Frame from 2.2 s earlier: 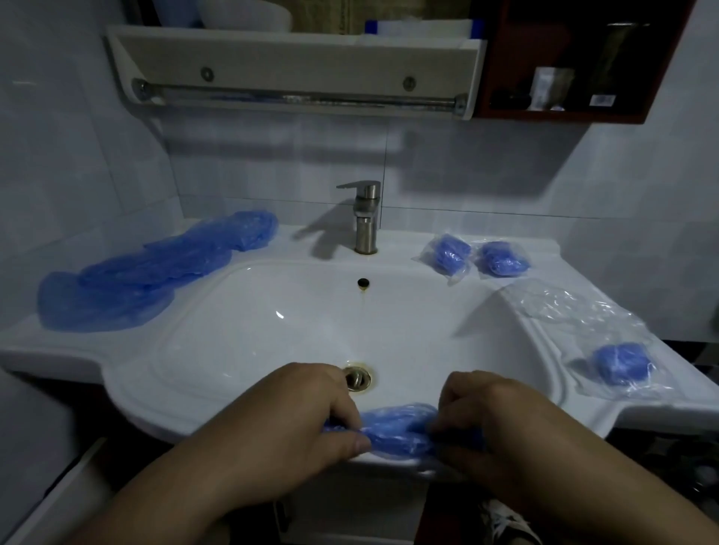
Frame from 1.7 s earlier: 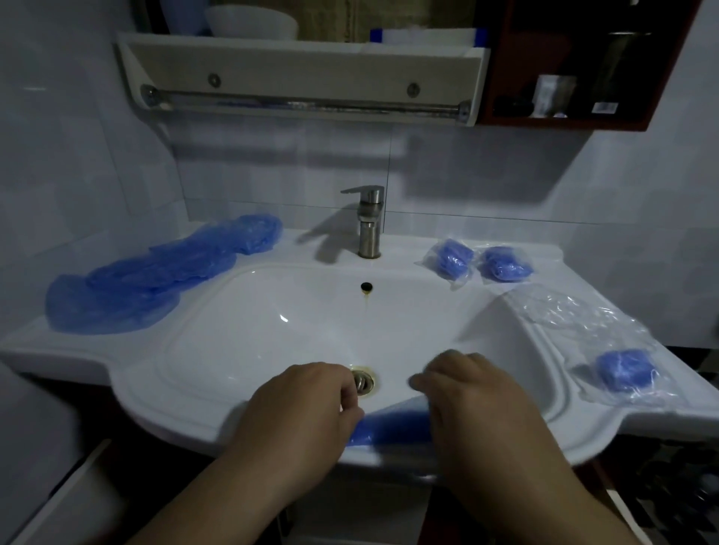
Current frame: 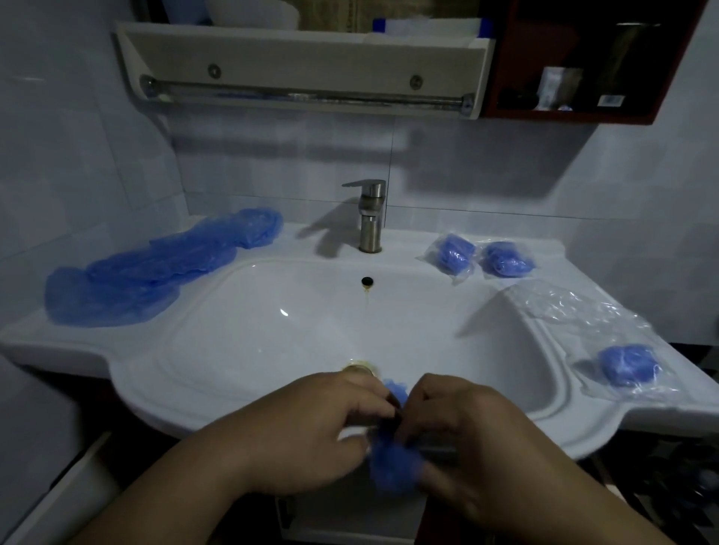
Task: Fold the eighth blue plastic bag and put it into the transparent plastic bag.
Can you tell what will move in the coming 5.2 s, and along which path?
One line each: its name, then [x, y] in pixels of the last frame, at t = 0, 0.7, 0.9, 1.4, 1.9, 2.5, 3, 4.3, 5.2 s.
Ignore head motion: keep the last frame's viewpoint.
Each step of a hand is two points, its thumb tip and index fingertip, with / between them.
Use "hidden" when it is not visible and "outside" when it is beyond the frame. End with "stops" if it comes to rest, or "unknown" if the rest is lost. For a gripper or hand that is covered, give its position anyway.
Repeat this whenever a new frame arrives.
blue plastic bag: [393, 449] [397, 434] [395, 417] [398, 412] [400, 410] [393, 408] [397, 415] [395, 433] [404, 417]
left hand: [377, 431]/[407, 422] [392, 427]/[394, 411] [395, 410]/[395, 427] [388, 418]/[394, 411] [411, 428]/[402, 413] [407, 454]/[400, 430] [395, 407]/[384, 410] [404, 456]/[393, 438] [412, 374]/[410, 388]
right hand: [391, 477]/[379, 450] [403, 480]/[405, 435] [394, 441]/[396, 445] [403, 407]/[400, 409] [402, 431]/[413, 443] [387, 463]/[385, 428] [399, 415]/[395, 427] [394, 453]/[398, 428] [407, 394]/[407, 413]

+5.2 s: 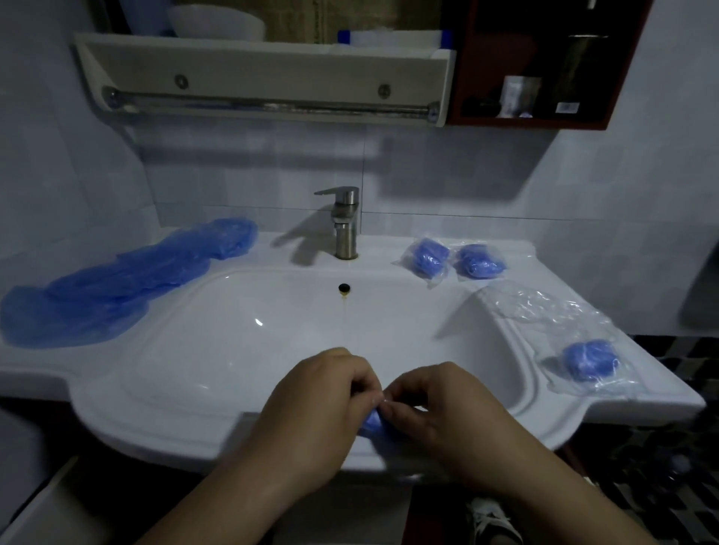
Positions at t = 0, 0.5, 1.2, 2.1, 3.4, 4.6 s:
blue plastic bag: [374, 424] [571, 304] [596, 318] [388, 333] [366, 363] [474, 311]
transparent plastic bag with blue contents: [591, 360] [591, 360] [609, 362] [365, 362] [362, 371] [496, 318]
left hand: [381, 380]/[380, 395] [412, 352]/[415, 337] [407, 357]/[411, 344] [377, 344]/[382, 341] [376, 320]/[405, 313] [411, 319]/[392, 305]
right hand: [376, 401]/[377, 420] [582, 300]/[579, 308] [609, 325]/[599, 338] [407, 327]/[401, 323] [369, 400]/[367, 368] [501, 341]/[505, 317]

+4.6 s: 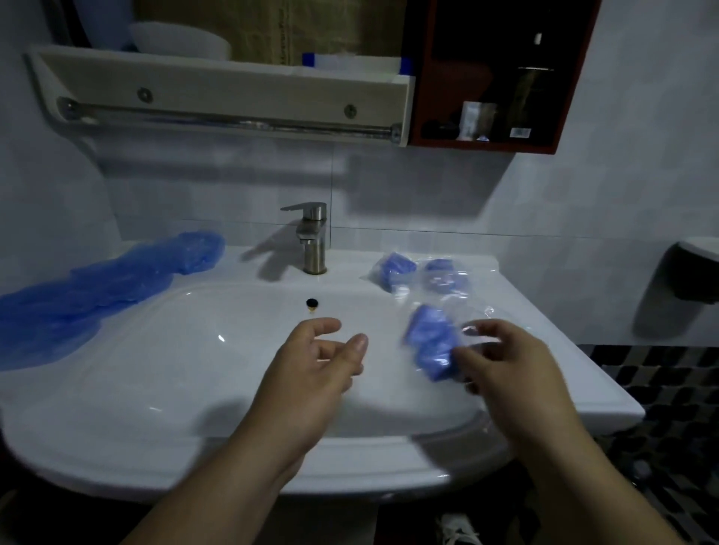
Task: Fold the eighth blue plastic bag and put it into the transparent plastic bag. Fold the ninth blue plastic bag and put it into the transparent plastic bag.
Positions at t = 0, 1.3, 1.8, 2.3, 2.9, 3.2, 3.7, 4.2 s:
blue plastic bag: [428, 327] hidden [506, 346] stops
transparent plastic bag with blue contents: [435, 337] hidden [489, 357] stops
blue plastic bag: [39, 343] outside [11, 332] [27, 314] [135, 398] [121, 374] [185, 366] [226, 379]
blue plastic bag: [95, 290] [95, 290] [95, 290] [87, 266] [129, 326] [133, 321] stops
left hand: [365, 337]/[348, 322] [43, 359]/[26, 374] outside/[13, 337] outside [125, 356]/[129, 340] [120, 323]/[139, 296] [240, 412]/[285, 380] [246, 342]/[260, 358]
right hand: [455, 356]/[459, 333] [223, 396]/[216, 363] [239, 393]/[226, 369] [255, 385]/[237, 367] [253, 386]/[242, 373] [266, 367]/[257, 363] [312, 324]/[290, 331] [344, 311]/[323, 318]

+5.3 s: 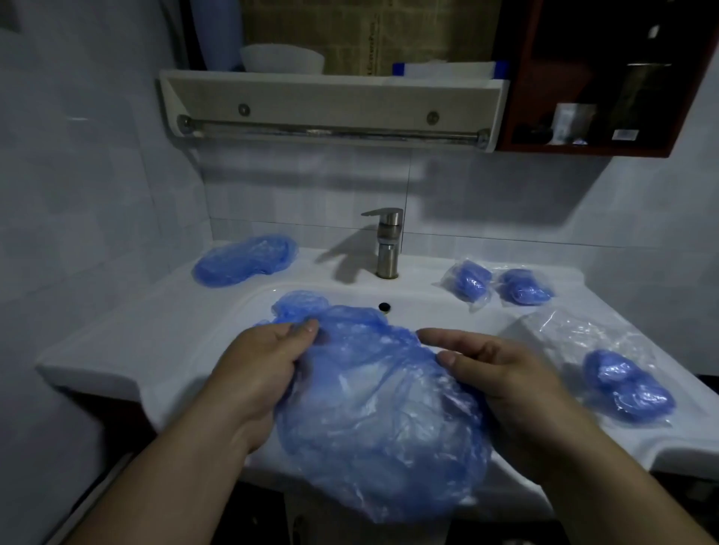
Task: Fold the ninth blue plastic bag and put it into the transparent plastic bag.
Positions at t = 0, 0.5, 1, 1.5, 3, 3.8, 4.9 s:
blue plastic bag: [380, 414] [394, 389] [414, 450] [418, 458] [471, 431] [365, 458] [415, 458]
left hand: [318, 322]/[334, 344] [350, 377]/[336, 320] [374, 511]/[421, 390] [380, 479]/[386, 472] [346, 412]/[351, 405] [330, 384]/[320, 387] [389, 459]/[380, 455]
right hand: [437, 359]/[413, 340] [461, 389]/[435, 366] [496, 493]/[440, 446] [465, 478]/[481, 430] [352, 424]/[323, 413] [396, 435]/[406, 449] [447, 477]/[449, 473]

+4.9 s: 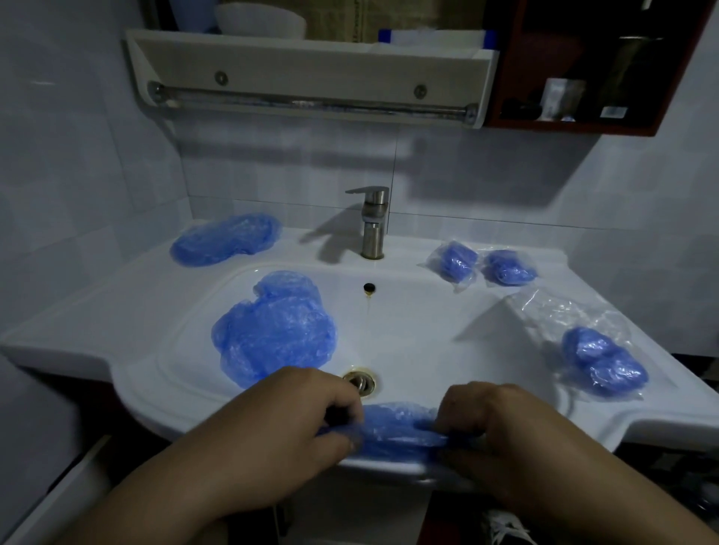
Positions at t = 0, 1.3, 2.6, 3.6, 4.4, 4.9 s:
blue plastic bag: [393, 433] [334, 432] [384, 434] [327, 460] [377, 469] [386, 427]
left hand: [367, 434]/[358, 430] [319, 387]/[296, 388] [359, 408]/[353, 415] [332, 422]/[371, 408] [363, 444]/[378, 439] [404, 424]/[384, 441]
right hand: [425, 451]/[426, 447] [381, 496]/[361, 389] [415, 402]/[397, 382] [387, 430]/[353, 404] [391, 492]/[361, 452] [385, 442]/[413, 456]

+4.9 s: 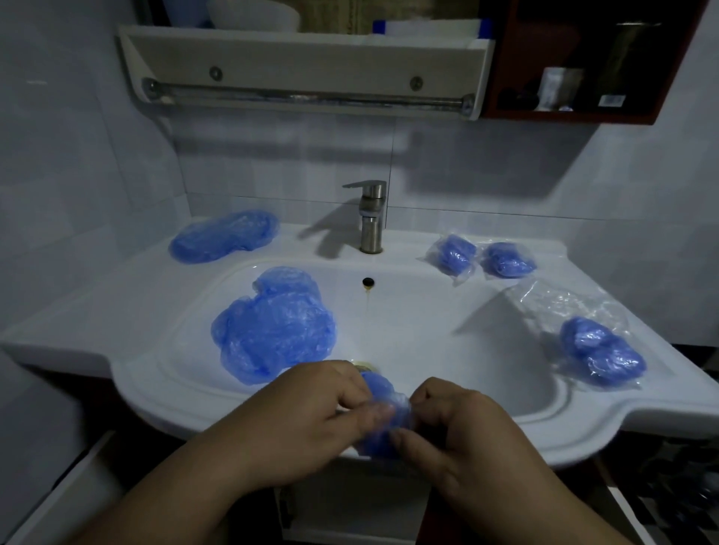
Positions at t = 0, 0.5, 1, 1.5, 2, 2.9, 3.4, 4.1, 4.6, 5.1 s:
blue plastic bag: [383, 418] [380, 415] [382, 409] [383, 404] [383, 407] [375, 412] [371, 429] [371, 425] [365, 416] [438, 367]
left hand: [401, 415]/[381, 432] [377, 419]/[381, 427] [377, 410]/[382, 408] [391, 439]/[390, 430] [381, 413]/[376, 415] [371, 410]/[364, 424] [394, 457]/[386, 430] [375, 409]/[377, 379] [391, 428]/[391, 403] [435, 373]/[440, 360]
right hand: [382, 433]/[411, 446] [382, 461]/[372, 417] [394, 420]/[404, 421] [380, 462]/[375, 427] [390, 417]/[396, 410] [384, 417]/[393, 420] [373, 459]/[379, 427] [367, 429]/[364, 409] [377, 414]/[378, 413] [440, 378]/[444, 378]

